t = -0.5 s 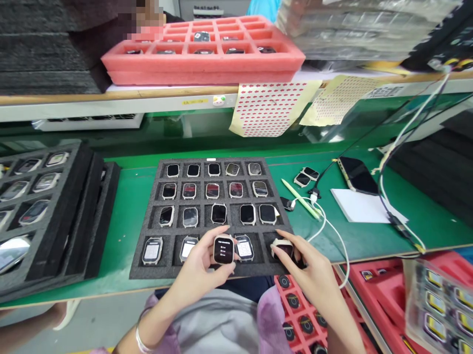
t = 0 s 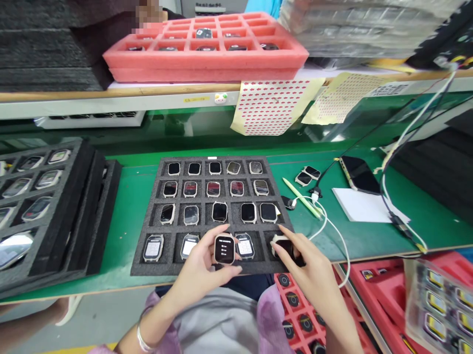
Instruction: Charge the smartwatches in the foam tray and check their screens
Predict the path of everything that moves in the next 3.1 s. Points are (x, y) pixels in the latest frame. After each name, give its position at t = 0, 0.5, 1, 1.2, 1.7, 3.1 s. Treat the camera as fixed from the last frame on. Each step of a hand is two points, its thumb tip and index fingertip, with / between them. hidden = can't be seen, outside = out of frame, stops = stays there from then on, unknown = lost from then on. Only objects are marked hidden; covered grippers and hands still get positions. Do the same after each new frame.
square smartwatch with gold case: (225, 250) (236, 254) (236, 257) (236, 256) (235, 257) (231, 256)
right hand: (277, 243)/(276, 225) (248, 259)/(247, 231) (244, 252)/(232, 237) (236, 253)/(230, 237) (243, 251)/(231, 238) (238, 251)/(227, 233)

